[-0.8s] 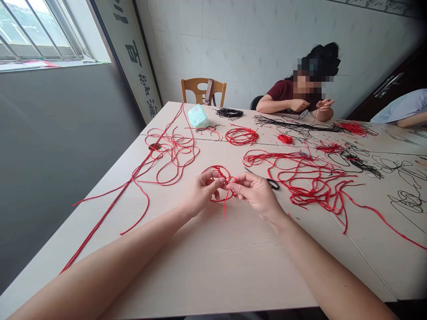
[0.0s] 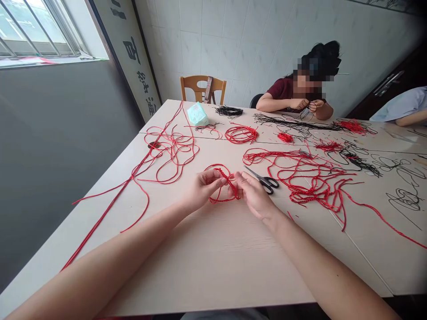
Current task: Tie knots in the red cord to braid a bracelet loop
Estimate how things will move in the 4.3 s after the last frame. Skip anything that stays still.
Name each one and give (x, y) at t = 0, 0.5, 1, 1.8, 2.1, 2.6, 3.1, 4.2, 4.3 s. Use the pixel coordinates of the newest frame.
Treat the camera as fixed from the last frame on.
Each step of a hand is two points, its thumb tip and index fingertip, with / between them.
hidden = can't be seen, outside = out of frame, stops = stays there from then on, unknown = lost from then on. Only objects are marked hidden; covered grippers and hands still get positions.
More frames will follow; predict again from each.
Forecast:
right hand: (237, 174)/(230, 179) (239, 174)/(242, 171) (233, 180)/(231, 179) (232, 182)/(228, 175) (236, 177)/(233, 178) (238, 176)/(236, 176) (251, 166)/(254, 166) (230, 182)/(227, 189) (228, 185)/(227, 191)

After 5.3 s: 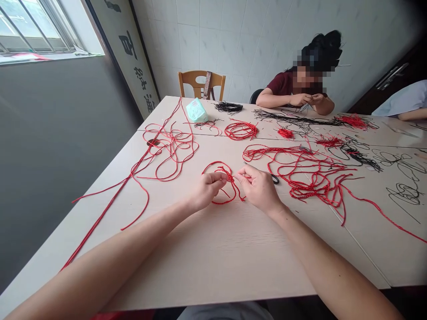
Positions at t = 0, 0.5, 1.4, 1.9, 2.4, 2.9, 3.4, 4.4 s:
red cord bracelet loop: (225, 180) (220, 176) (220, 172) (218, 172) (219, 175) (222, 177) stops
left hand: (230, 180)/(230, 183) (222, 168)/(225, 174) (227, 173)/(231, 180) (222, 169)/(223, 176) (220, 170)/(219, 179) (228, 180)/(226, 186) (230, 183)/(228, 189) (229, 184)/(226, 185)
right hand: (239, 175)/(239, 180) (238, 176)/(233, 172) (218, 183)/(214, 184) (221, 185)/(219, 189) (230, 181)/(225, 183) (231, 177)/(228, 181) (232, 181)/(231, 181) (233, 177)/(232, 177)

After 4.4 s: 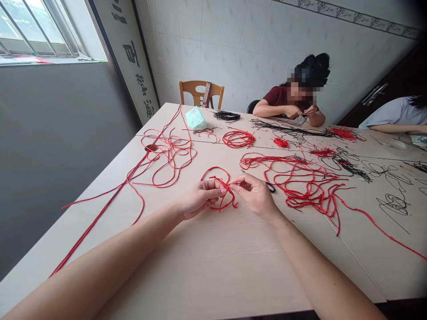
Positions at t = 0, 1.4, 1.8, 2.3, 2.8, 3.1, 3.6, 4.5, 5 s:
left hand: (227, 193)/(224, 194) (225, 190)/(226, 189) (221, 182)/(224, 188) (210, 174)/(212, 177) (220, 182)/(210, 189) (221, 183)/(213, 191) (228, 189)/(218, 197) (226, 188)/(223, 193) (224, 185)/(221, 191)
right hand: (231, 186)/(230, 185) (230, 184)/(234, 186) (227, 186)/(233, 188) (233, 184)/(238, 186) (242, 176)/(248, 182) (243, 174)/(248, 179) (233, 184)/(233, 186) (237, 189)/(236, 190) (225, 190)/(225, 188)

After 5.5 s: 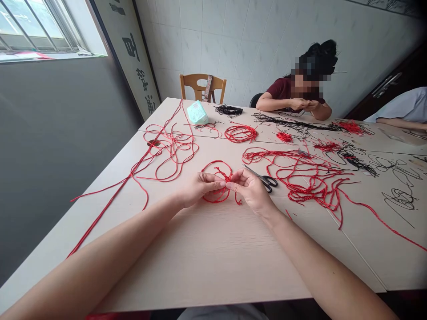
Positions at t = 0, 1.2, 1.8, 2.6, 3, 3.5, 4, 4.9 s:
left hand: (226, 184)/(226, 189) (228, 181)/(226, 184) (227, 183)/(224, 185) (222, 188)/(229, 189) (219, 198)/(226, 203) (225, 193)/(229, 198) (225, 179)/(221, 186) (232, 185)/(231, 192)
right hand: (227, 184)/(232, 180) (234, 176)/(236, 172) (230, 179)/(228, 172) (242, 170)/(242, 172) (240, 171)/(243, 173) (243, 168)/(244, 171) (227, 179)/(223, 183) (234, 175)/(235, 178)

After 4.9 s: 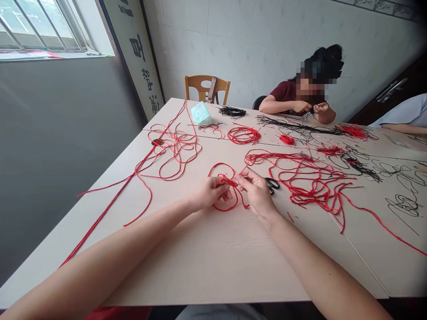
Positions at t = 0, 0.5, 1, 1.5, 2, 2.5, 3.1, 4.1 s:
red cord bracelet loop: (226, 184) (225, 182) (220, 176) (218, 179) (223, 180) (224, 184) stops
left hand: (235, 186)/(234, 193) (231, 181)/(232, 187) (228, 176)/(229, 180) (221, 171)/(220, 180) (232, 181)/(229, 189) (233, 190)/(226, 196) (232, 187)/(230, 191) (233, 185)/(228, 188)
right hand: (237, 175)/(238, 178) (238, 173)/(236, 176) (218, 186)/(214, 185) (227, 191)/(225, 196) (235, 178)/(233, 181) (234, 186)/(234, 186) (237, 182)/(237, 181) (233, 182)/(235, 181)

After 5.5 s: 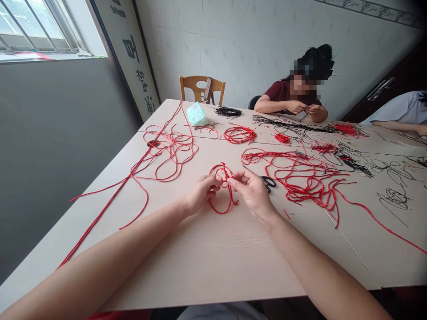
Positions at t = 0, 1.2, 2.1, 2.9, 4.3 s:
left hand: (221, 182)/(219, 185) (226, 182)/(225, 186) (227, 182)/(221, 192) (232, 186)/(232, 190) (228, 181)/(226, 191)
right hand: (229, 179)/(232, 179) (237, 173)/(240, 176) (244, 169)/(248, 171) (244, 168)/(247, 172) (232, 175)/(229, 179)

